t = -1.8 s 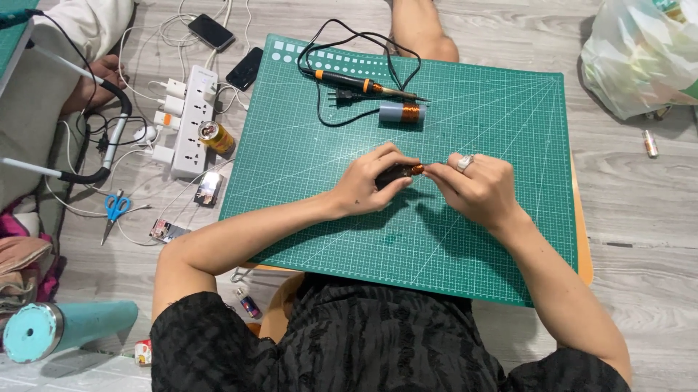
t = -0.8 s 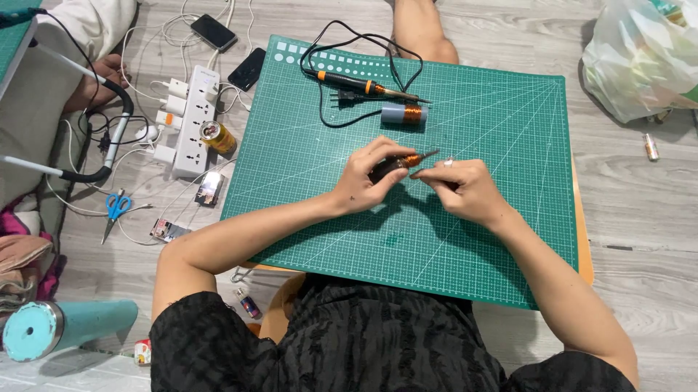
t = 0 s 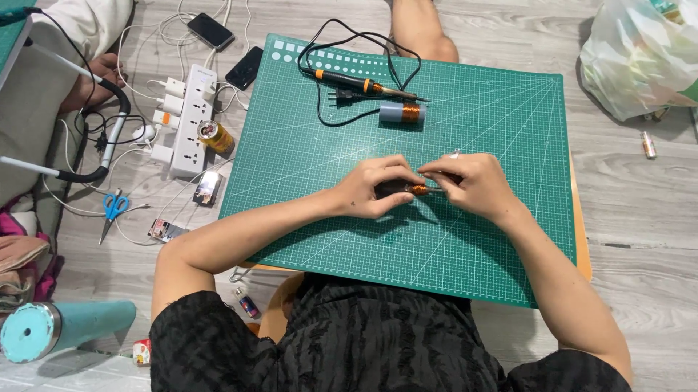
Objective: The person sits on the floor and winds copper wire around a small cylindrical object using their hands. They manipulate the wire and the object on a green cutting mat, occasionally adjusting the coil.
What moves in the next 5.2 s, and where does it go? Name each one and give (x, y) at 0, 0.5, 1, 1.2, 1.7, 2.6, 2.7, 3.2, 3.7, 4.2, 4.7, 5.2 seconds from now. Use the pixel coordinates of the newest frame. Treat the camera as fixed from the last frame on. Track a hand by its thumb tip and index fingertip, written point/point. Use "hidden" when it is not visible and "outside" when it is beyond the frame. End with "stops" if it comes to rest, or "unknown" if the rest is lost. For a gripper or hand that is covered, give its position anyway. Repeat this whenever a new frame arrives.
dark-handled screwdriver wound with copper wire: (406, 188) (406, 188) (397, 162) (393, 154) (406, 186) (410, 199) (409, 199) (407, 185) (398, 160) (403, 176) (411, 195) (411, 196)
left hand: (413, 196)/(421, 183) (414, 198)/(421, 179) (406, 166)/(411, 152) (397, 155)/(405, 138) (411, 191)/(422, 180) (416, 210)/(426, 189) (416, 211)/(424, 193) (416, 196)/(422, 183) (402, 161)/(408, 151) (409, 179)/(416, 169) (416, 204)/(423, 193) (416, 206)/(424, 189)
right hand: (431, 169)/(424, 172) (427, 171)/(430, 174) (428, 167)/(427, 173) (427, 169)/(416, 171) (427, 169)/(421, 167) (432, 172)/(436, 175) (431, 174)/(434, 176) (435, 173)/(437, 177) (430, 167)/(420, 169) (435, 171)/(426, 170) (427, 171)/(441, 171) (430, 178)/(445, 182)

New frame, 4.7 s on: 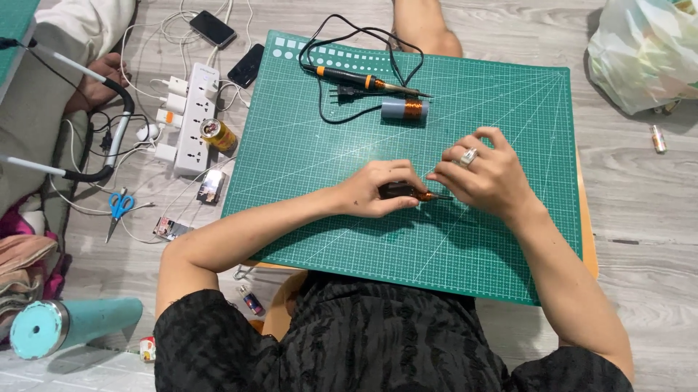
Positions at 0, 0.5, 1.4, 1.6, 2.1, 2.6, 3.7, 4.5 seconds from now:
dark-handled screwdriver wound with copper wire: (412, 193) (412, 193) (400, 162) (399, 161) (402, 167) (400, 160) (406, 169) (407, 165)
left hand: (417, 201)/(424, 190) (418, 204)/(425, 186) (406, 167)/(412, 159) (403, 161)/(412, 152) (403, 160)/(413, 153) (402, 156)/(411, 148) (416, 185)/(413, 161) (411, 169)/(415, 158)
right hand: (429, 168)/(442, 167) (431, 175)/(447, 178) (427, 167)/(424, 170) (423, 169)/(418, 171) (426, 171)/(424, 159) (427, 172)/(421, 147) (427, 168)/(420, 157) (425, 168)/(422, 158)

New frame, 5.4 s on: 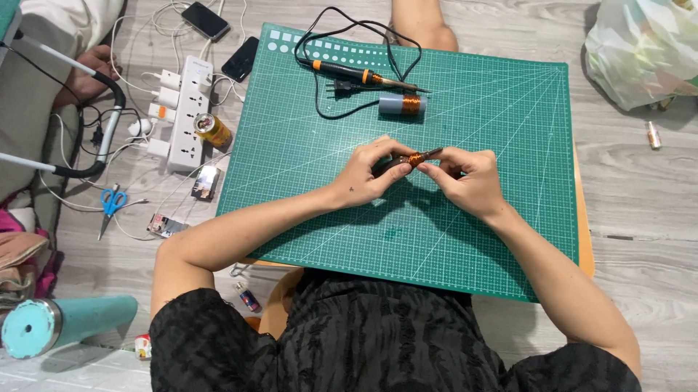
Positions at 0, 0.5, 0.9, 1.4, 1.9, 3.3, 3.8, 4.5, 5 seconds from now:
dark-handled screwdriver wound with copper wire: (406, 162) (405, 160) (399, 160) (381, 158) (375, 155) (366, 149) (368, 149) (373, 154) (367, 147)
left hand: (411, 166)/(416, 155) (410, 166)/(416, 155) (400, 154)/(413, 156) (385, 132)/(396, 148) (377, 122)/(388, 140) (366, 116)/(376, 134) (370, 116)/(379, 134) (368, 118)/(381, 135) (355, 115)/(368, 126)
right hand: (424, 164)/(422, 156) (424, 161)/(420, 152) (421, 162)/(416, 158) (417, 173)/(416, 174) (422, 166)/(423, 172) (471, 129)/(457, 128) (419, 164)/(413, 163) (377, 208)/(368, 210) (383, 210)/(376, 212)

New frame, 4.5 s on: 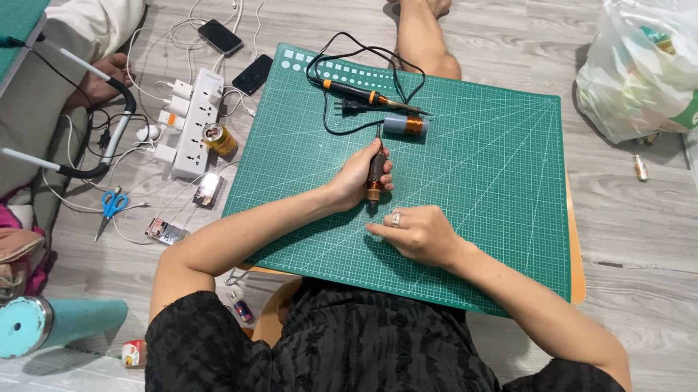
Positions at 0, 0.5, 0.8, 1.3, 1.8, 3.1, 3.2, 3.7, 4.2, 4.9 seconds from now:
left hand: (374, 136)/(385, 152) (360, 133)/(372, 144) (365, 133)/(376, 146) stops
right hand: (380, 221)/(371, 224) (386, 224)/(379, 226) (460, 171)/(444, 174) (440, 194)/(424, 179) (400, 193)/(396, 189) (409, 238)/(398, 252) (419, 222)/(419, 237) (482, 175)/(480, 175) (502, 281)/(474, 304) (510, 313)/(500, 333)

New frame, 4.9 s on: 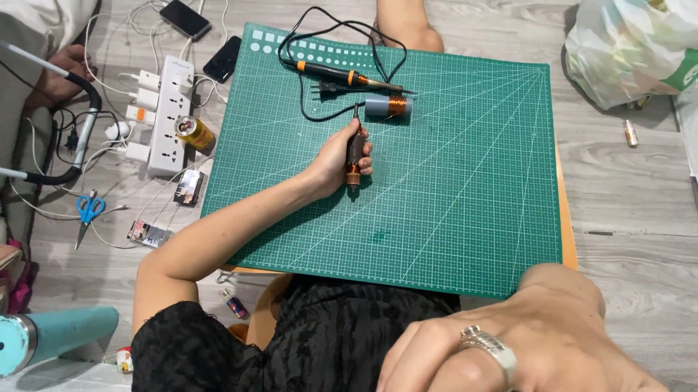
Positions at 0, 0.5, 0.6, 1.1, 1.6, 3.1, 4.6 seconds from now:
right hand: (503, 302)/(492, 322) (690, 371)/outside (508, 247)/(521, 278) (363, 391)/outside outside outside outside

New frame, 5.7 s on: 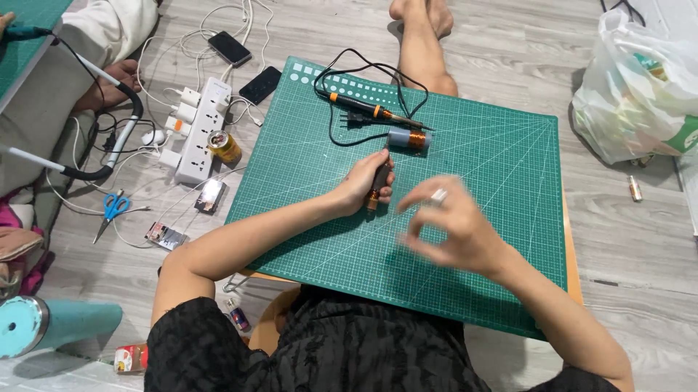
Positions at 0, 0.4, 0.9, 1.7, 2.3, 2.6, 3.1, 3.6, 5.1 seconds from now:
dark-handled screwdriver wound with copper wire: (380, 179) (393, 183) (396, 184) (400, 190) (403, 196) (405, 209) (407, 209) (398, 186) (405, 208)
left hand: (383, 148)/(390, 164) (403, 169)/(401, 185) (405, 169)/(403, 187) (406, 177)/(408, 188) (413, 194)/(412, 198) (417, 210)/(414, 211) (419, 216)/(421, 205) (406, 173)/(404, 171) (419, 213)/(420, 202)
right hand: (402, 233)/(421, 239) (415, 191)/(413, 184) (424, 188)/(413, 188) (427, 194)/(414, 192) (426, 190)/(421, 187) (427, 186)/(427, 186) (431, 184)/(436, 186) (431, 188)/(422, 191) (431, 188)/(440, 192)

